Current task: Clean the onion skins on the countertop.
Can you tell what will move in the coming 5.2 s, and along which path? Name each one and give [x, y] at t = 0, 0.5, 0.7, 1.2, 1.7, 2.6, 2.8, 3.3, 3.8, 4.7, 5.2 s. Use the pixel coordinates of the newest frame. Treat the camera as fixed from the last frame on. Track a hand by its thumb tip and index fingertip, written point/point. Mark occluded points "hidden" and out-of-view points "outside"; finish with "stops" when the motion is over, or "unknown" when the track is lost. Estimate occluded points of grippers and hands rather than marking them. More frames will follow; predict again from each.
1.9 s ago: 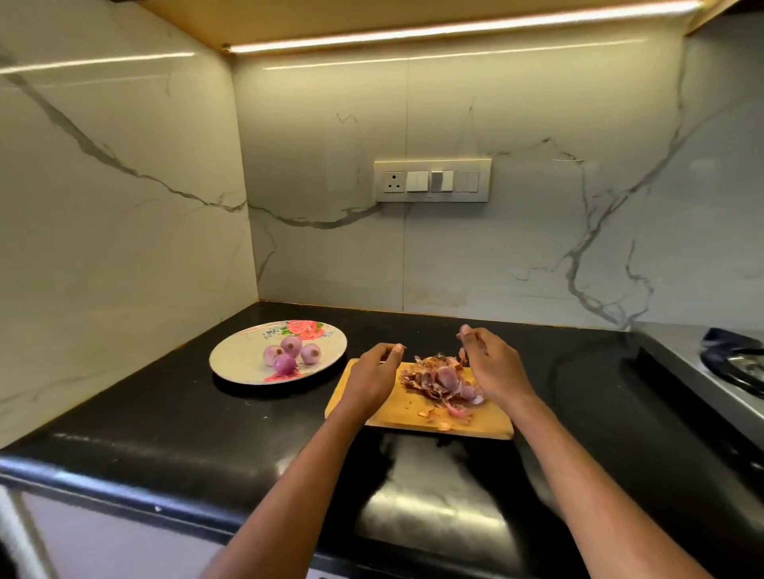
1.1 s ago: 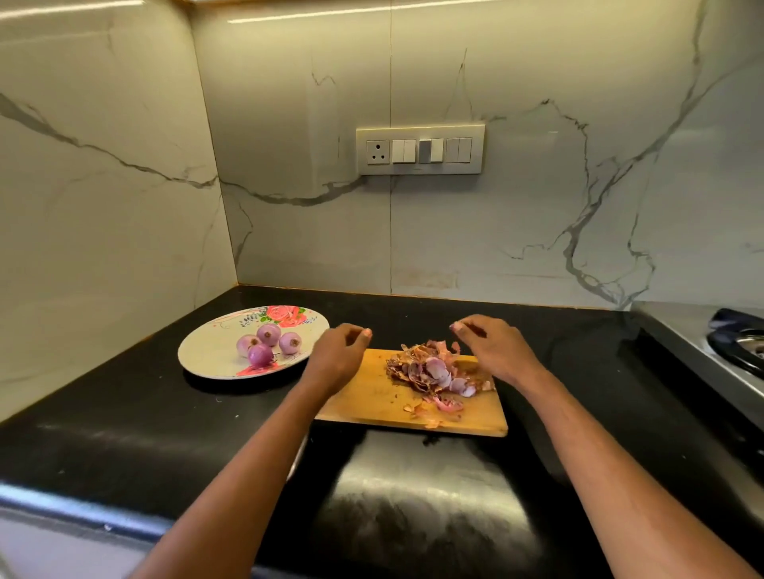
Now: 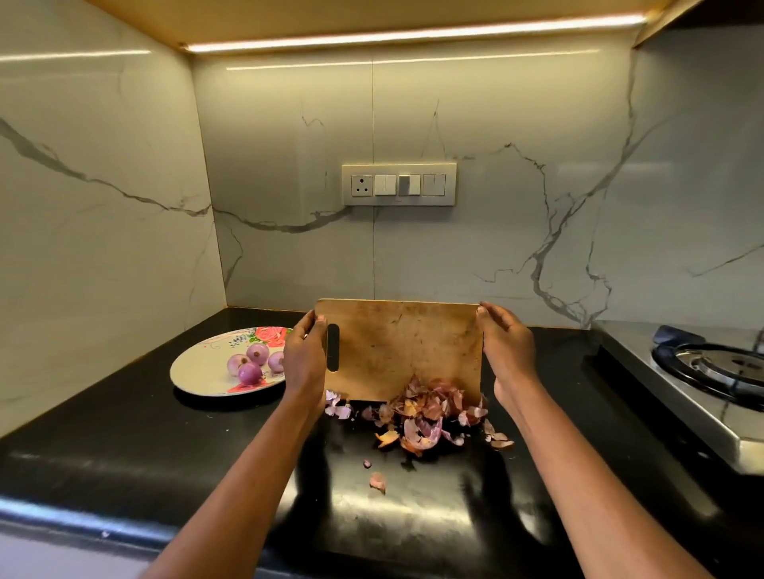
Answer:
wooden cutting board: [400, 351] [398, 348] [399, 347] [391, 346] [403, 334] [567, 354] [565, 389] [553, 399] [561, 398] stops
pile of onion skins: [424, 418] [424, 418] [424, 418] [424, 418] [424, 418] [424, 418] [424, 418] [424, 418] [470, 419] [368, 429] [375, 412]
left hand: [318, 316]/[313, 309] [322, 320]/[316, 310] [324, 319]/[315, 308] [321, 326]/[307, 308] [336, 320]/[329, 307] [564, 372]/[535, 342] [583, 410]/[559, 382] [579, 423]/[560, 402] [446, 359]/[445, 350] [329, 361]/[345, 366] [340, 365]/[352, 369]
right hand: [483, 308]/[483, 302] [482, 310]/[485, 301] [483, 311]/[486, 300] [458, 316]/[474, 298] [471, 311]/[481, 293] [619, 363]/[638, 371] [622, 390]/[640, 396] [618, 412]/[639, 410] [467, 365]/[455, 371] [343, 441]/[353, 401] [368, 408]/[371, 400]

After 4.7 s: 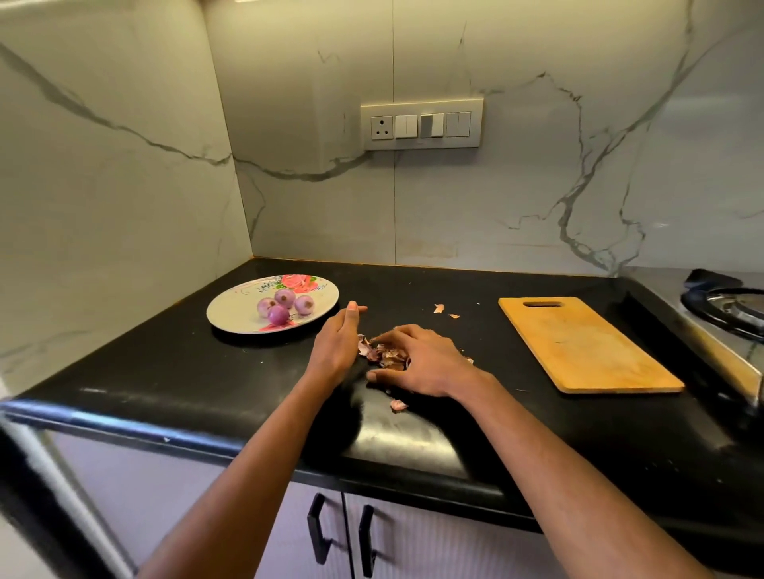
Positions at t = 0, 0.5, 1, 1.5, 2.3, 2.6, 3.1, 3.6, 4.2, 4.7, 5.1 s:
pile of onion skins: [389, 356] [397, 343] [390, 313] [327, 318] [87, 374] outside outside outside outside outside hidden
left hand: [351, 301]/[367, 307] [362, 304]/[374, 310] [338, 308]/[350, 313] [275, 322]/[284, 323] [34, 390]/[66, 385] outside outside outside outside [75, 401]/[104, 399] [360, 329]/[375, 333]
right hand: [366, 372]/[375, 339] [390, 346]/[392, 339] [374, 311]/[377, 315] [312, 322]/[314, 321] [72, 370]/[78, 387] outside outside outside outside [85, 395]/[92, 402] [387, 327]/[384, 337]

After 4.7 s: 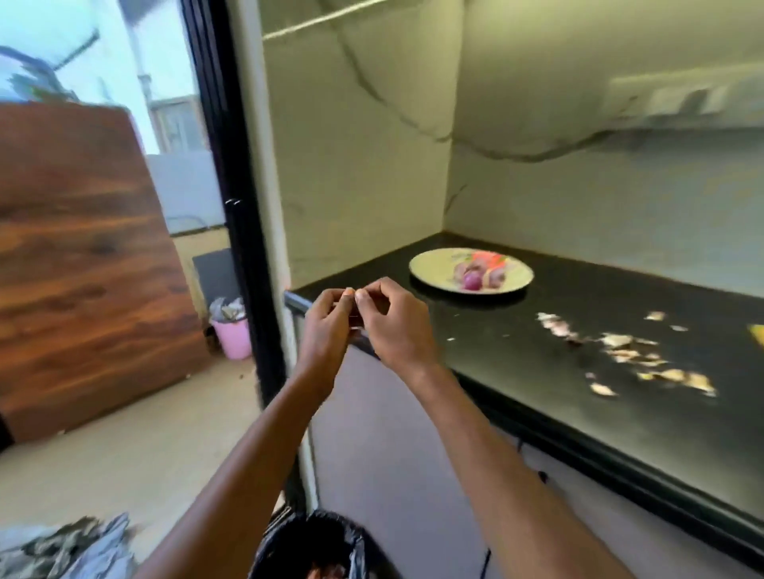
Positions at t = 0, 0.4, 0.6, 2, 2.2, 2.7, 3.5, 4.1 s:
small bunch of onion skin scraps: [627, 355] [627, 355] [627, 355] [649, 364] [640, 360] [606, 363] [579, 364] hidden
left hand: [347, 296]/[360, 302] [574, 303]/[587, 311] [596, 302]/[593, 308] [585, 297]/[598, 318] [588, 304]/[601, 326] [542, 303]/[556, 318] [515, 306]/[536, 317] [435, 298]/[455, 302]
right hand: [360, 292]/[358, 299] [606, 307]/[597, 318] [670, 336]/[679, 341] [677, 294]/[628, 318] [657, 322]/[636, 334] [594, 311]/[571, 335] [577, 314]/[550, 336] [495, 321]/[490, 351]

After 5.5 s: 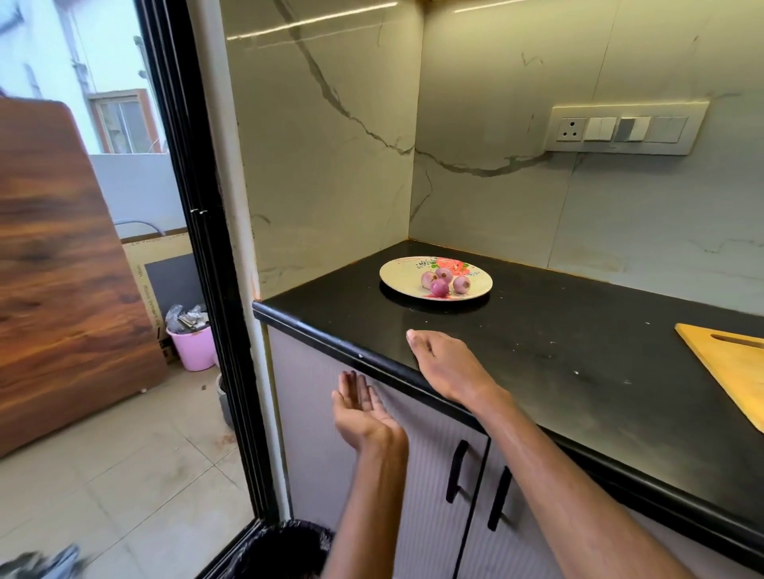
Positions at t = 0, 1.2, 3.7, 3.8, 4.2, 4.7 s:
small bunch of onion skin scraps: hidden hidden hidden [241, 554] outside outside
right hand: [412, 329]/[408, 350] [402, 322]/[377, 337] [265, 500]/[253, 499] [268, 518]/[258, 518] [279, 548]/[274, 555] [282, 558]/[275, 549]

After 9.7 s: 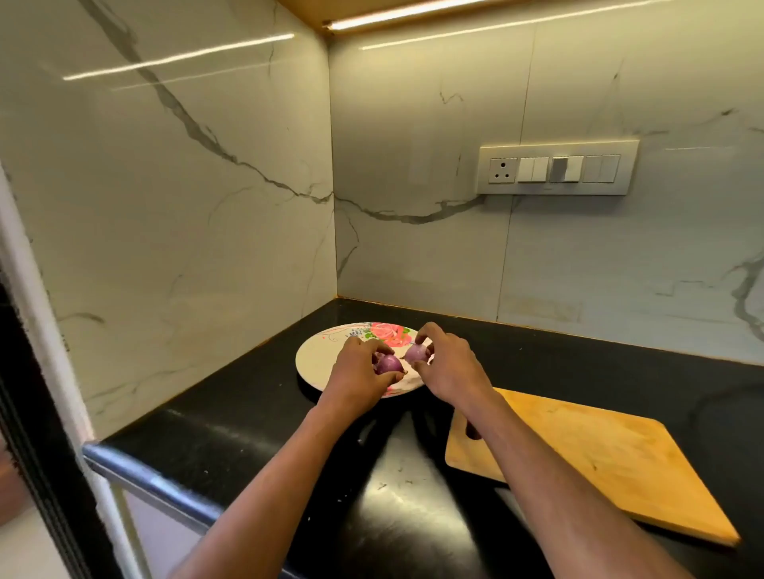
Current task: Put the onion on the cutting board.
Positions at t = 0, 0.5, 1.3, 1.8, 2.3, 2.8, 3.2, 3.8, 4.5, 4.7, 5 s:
dark purple peeled onion: [388, 367] [546, 409] stops
pale pink peeled onion: [417, 355] [596, 412] [586, 419] stops
light pink peeled onion: [363, 364] [363, 364] [363, 364] [363, 364] [361, 363] [360, 362] [414, 355] [560, 430] [559, 440] [562, 439] [567, 441]
mauve peeled onion: [381, 354] [381, 354] [381, 354] [381, 354] [379, 354] [378, 355] [440, 344] [613, 435] [603, 446] [610, 447] [626, 451]
left hand: [401, 374]/[393, 348] [557, 422]/[554, 389] [540, 428]/[558, 390] [537, 416]/[551, 387] [413, 353]/[416, 331] [370, 371]/[368, 346] [427, 363]/[419, 339] [578, 444]/[573, 412] [574, 460]/[566, 411] [583, 452]/[566, 407] [591, 453]/[576, 412]
right hand: [413, 361]/[415, 335] [584, 415]/[593, 399] [572, 436]/[583, 401] [574, 421]/[581, 391] [444, 360]/[448, 335] [377, 363]/[370, 336] [434, 360]/[430, 330] [601, 453]/[604, 420] [598, 460]/[600, 419] [603, 458]/[605, 418] [615, 459]/[620, 421]

